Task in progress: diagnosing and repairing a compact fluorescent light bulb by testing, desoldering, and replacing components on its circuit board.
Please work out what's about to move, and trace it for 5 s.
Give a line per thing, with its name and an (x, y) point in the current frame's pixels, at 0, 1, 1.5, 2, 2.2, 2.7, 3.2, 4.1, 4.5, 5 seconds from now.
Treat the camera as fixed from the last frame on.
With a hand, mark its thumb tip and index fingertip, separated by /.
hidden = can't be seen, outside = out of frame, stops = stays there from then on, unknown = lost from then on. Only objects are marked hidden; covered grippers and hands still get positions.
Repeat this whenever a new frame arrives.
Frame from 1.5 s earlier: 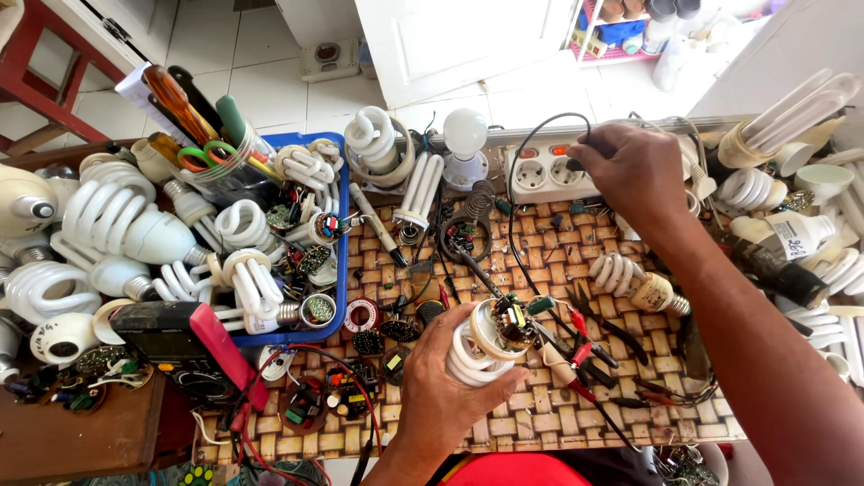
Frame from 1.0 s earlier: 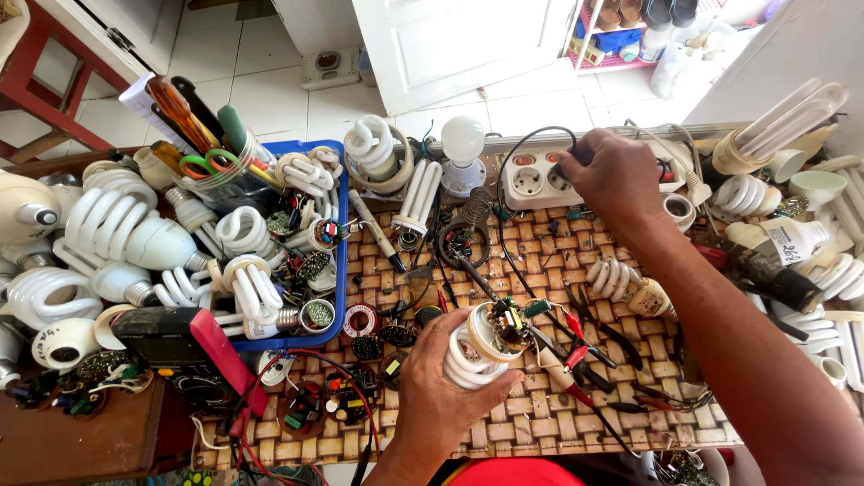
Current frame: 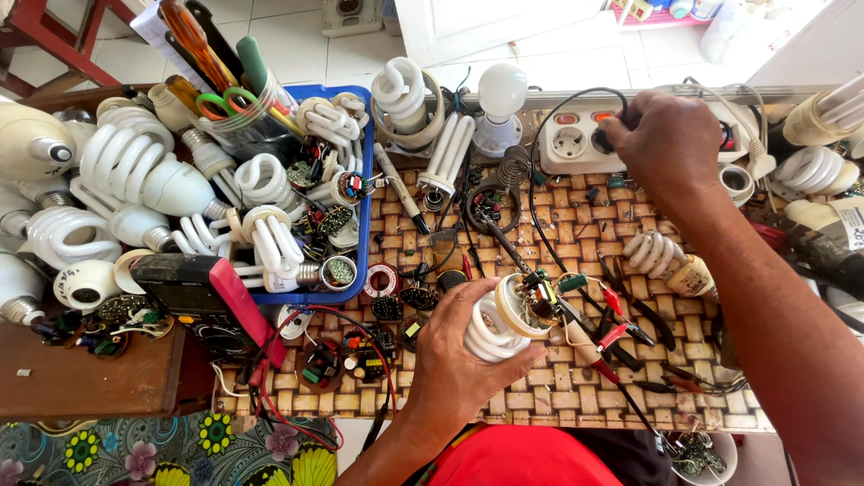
white spiral CFL bulb with exposed circuit board: (509, 317) (499, 324) (500, 317) (496, 289) (492, 267) (508, 202) (499, 177) (509, 199) (506, 204) (502, 198)
black test cord with plug and red alligator clips: (613, 316) (603, 317) (600, 312) (613, 293) (609, 271) (626, 208) (615, 181) (616, 180) (615, 180) (610, 174)
left hand: (541, 352)/(498, 286) (535, 360)/(491, 288) (534, 353)/(482, 285) (530, 326)/(483, 260) (522, 302)/(481, 243) (537, 223)/(506, 175) (522, 189)/(483, 148) (504, 198)/(475, 169) stops
right hand: (601, 119)/(625, 124) (599, 130)/(622, 118) (602, 129)/(622, 116) (632, 137)/(645, 120) (651, 133)/(667, 118) (650, 141)/(656, 125) (657, 150)/(656, 126) (636, 144)/(636, 131) (638, 146)/(636, 128) (635, 162)/(631, 147)

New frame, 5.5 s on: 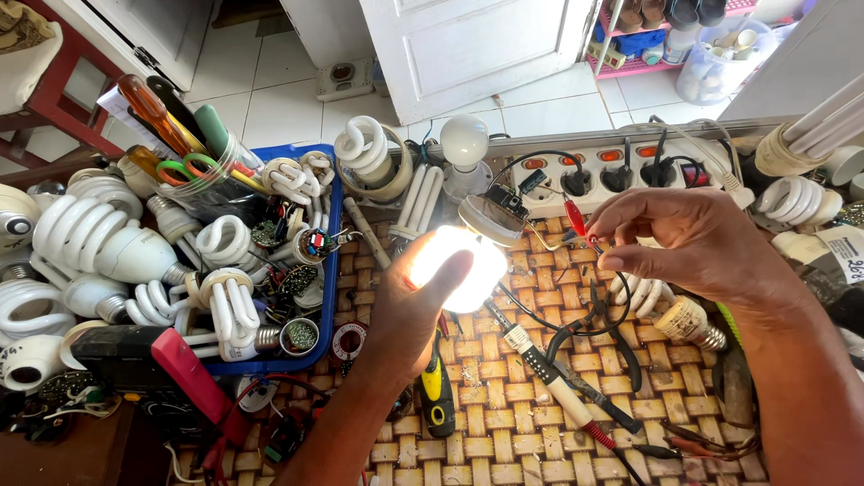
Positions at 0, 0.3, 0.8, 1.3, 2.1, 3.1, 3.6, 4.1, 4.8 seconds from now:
white spiral CFL bulb with exposed circuit board: (470, 255) (472, 258) (470, 258) (471, 258) (471, 261) (481, 266) stops
black test cord with plug and red alligator clips: (581, 227) (585, 229) (589, 224) (590, 224) (589, 231) (599, 229) (598, 225) (596, 225) (588, 222)
left hand: (469, 258)/(452, 224) (474, 262)/(456, 226) (471, 262)/(460, 227) (480, 267)/(463, 230) (497, 286)/(466, 237) (485, 279)/(466, 239) (482, 273)/(475, 243) stops
right hand: (607, 267)/(598, 234) (606, 261)/(602, 239) (620, 248)/(609, 225) (616, 249)/(606, 228) (637, 186)/(633, 185) (637, 180)/(636, 178) stops

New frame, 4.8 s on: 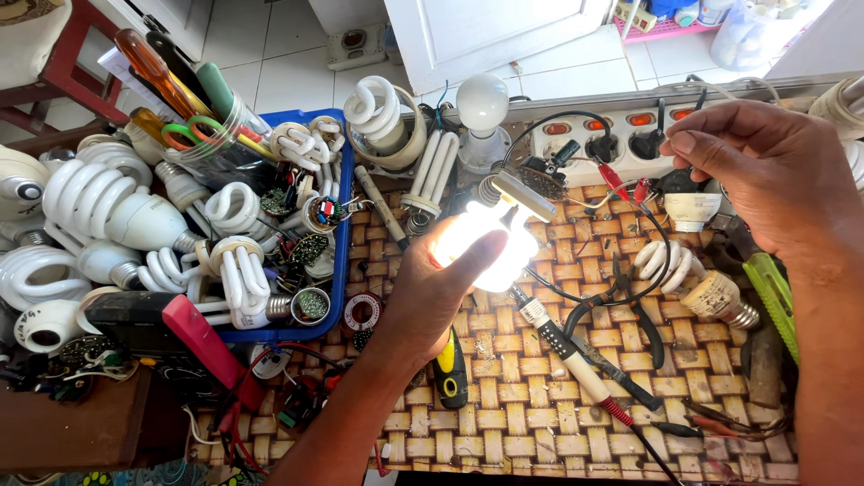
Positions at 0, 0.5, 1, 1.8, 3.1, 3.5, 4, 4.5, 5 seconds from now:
white spiral CFL bulb with exposed circuit board: (497, 234) (491, 232) (485, 230) (477, 228) (486, 228) (476, 225) (481, 228) (498, 232) (519, 252)
black test cord with plug and red alligator clips: (620, 185) (606, 184) (597, 190) (585, 197) (615, 191) (604, 192) (622, 177) (629, 185) (649, 224)
left hand: (502, 238)/(500, 209) (502, 243)/(488, 212) (510, 260)/(480, 208) (507, 266)/(461, 201) (516, 254)/(482, 211) (505, 246)/(478, 206) (507, 248)/(481, 210) (513, 260)/(490, 214) (528, 287)/(510, 227)
right hand: (672, 139)/(673, 135) (677, 132)/(676, 131) (681, 131)/(679, 126) (682, 130)/(678, 124) (670, 137)/(674, 133) (665, 136)/(662, 125) (608, 139)/(617, 125) (615, 128)/(618, 121) (659, 183)/(651, 177)

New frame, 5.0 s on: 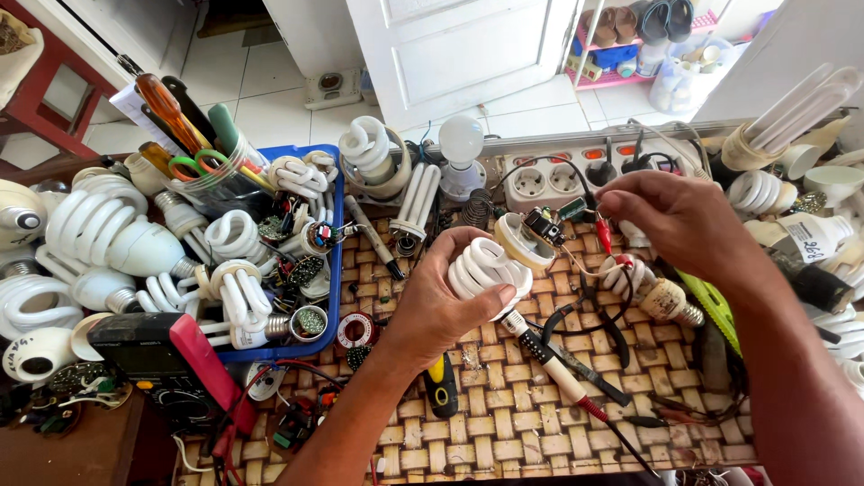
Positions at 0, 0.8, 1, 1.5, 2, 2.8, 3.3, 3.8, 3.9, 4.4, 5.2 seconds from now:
white spiral CFL bulb with exposed circuit board: (499, 263) (504, 257) (508, 257) (505, 256) (495, 254) (492, 253) (497, 265) (530, 290) (534, 295) (528, 312) (531, 323)
black test cord with plug and red alligator clips: (605, 239) (607, 248) (604, 256) (615, 245) (610, 235) (611, 210) (626, 195) (599, 189) stops
left hand: (509, 292)/(491, 243) (520, 293)/(484, 232) (519, 285)/(484, 231) (517, 282)/(482, 228) (511, 283)/(472, 224) (512, 281)/(476, 233) (499, 280)/(491, 244) (517, 297)/(531, 267) (521, 303)/(537, 270) (510, 276)/(534, 270) (519, 285)/(541, 292)
right hand: (609, 204)/(603, 200) (603, 236)/(597, 222) (604, 244)/(598, 234) (617, 223)/(618, 215) (612, 220)/(617, 212) (618, 214)/(623, 194) (631, 194)/(631, 177) (568, 302)/(560, 288) (564, 307)/(541, 273) (555, 330)/(547, 259) (574, 273)/(566, 263)

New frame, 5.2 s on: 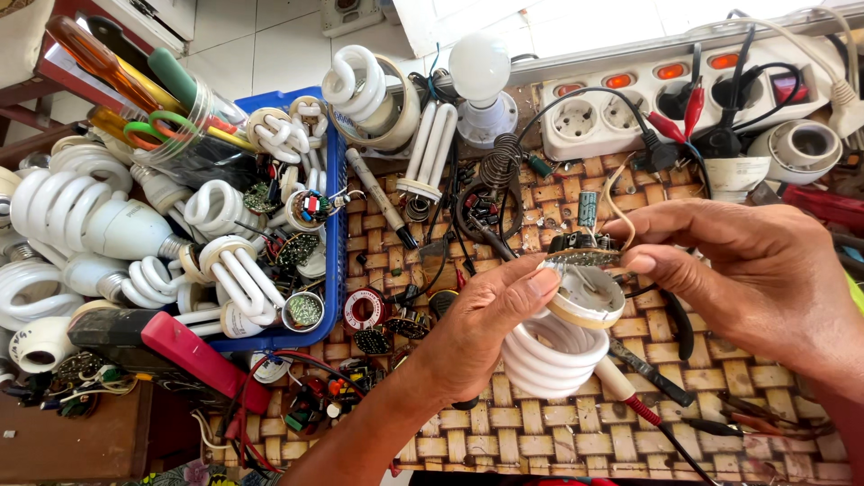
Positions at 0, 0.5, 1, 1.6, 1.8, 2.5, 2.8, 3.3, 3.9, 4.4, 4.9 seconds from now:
white spiral CFL bulb with exposed circuit board: (567, 325) (565, 345) (571, 347) (571, 348) (573, 347) (573, 345) (567, 342) (567, 341) (576, 340) (566, 329) (407, 299)
left hand: (552, 277)/(583, 282) (550, 286)/(588, 295) (554, 289)/(597, 283) (555, 288)/(598, 279) (556, 285)/(605, 270) (558, 290)/(597, 273) (559, 294)/(600, 272) (572, 323)/(568, 239) (591, 323)/(589, 226) (578, 311)/(565, 219) (378, 274)/(376, 182)
right hand: (633, 259)/(622, 241) (627, 251)/(608, 238) (626, 247)/(602, 237) (627, 249)/(602, 243) (628, 248)/(602, 242) (627, 255)/(606, 242) (625, 259)/(603, 245) (625, 260)/(600, 244) (625, 257)/(598, 238) (628, 243)/(603, 233) (599, 265)/(589, 227)

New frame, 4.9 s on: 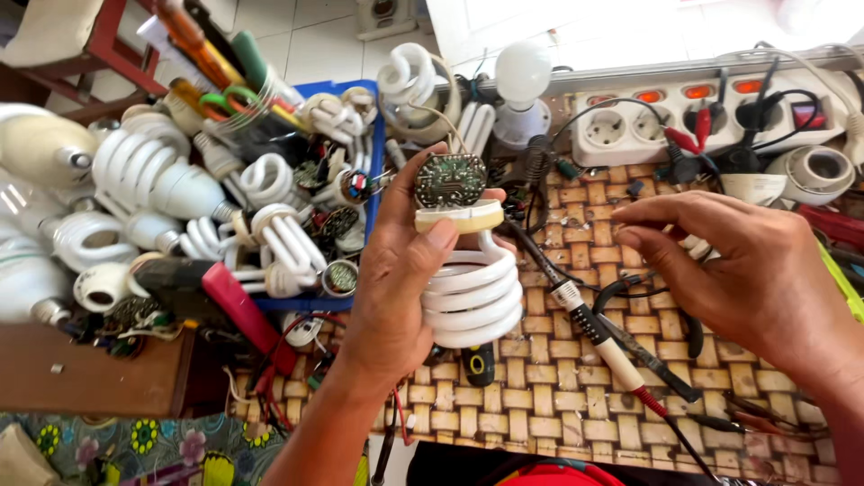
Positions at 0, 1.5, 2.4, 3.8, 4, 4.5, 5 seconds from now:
white spiral CFL bulb with exposed circuit board: (463, 257) (260, 406) (296, 413) (330, 416) (363, 381) (420, 356) (430, 352)
red solder wire spool: hidden (377, 302) (355, 305) hidden hidden hidden hidden
left hand: (446, 227)/(442, 155) (245, 399)/(230, 314) (292, 405)/(268, 316) (347, 417)/(303, 314) (380, 413)/(296, 315) (451, 381)/(374, 326) (447, 389)/(399, 310)
right hand: (629, 249)/(623, 215) (391, 285)/(406, 270) (390, 275)/(358, 264) (436, 325)/(400, 303) (416, 347)/(399, 290) (463, 364)/(446, 307) (474, 370)/(452, 304)

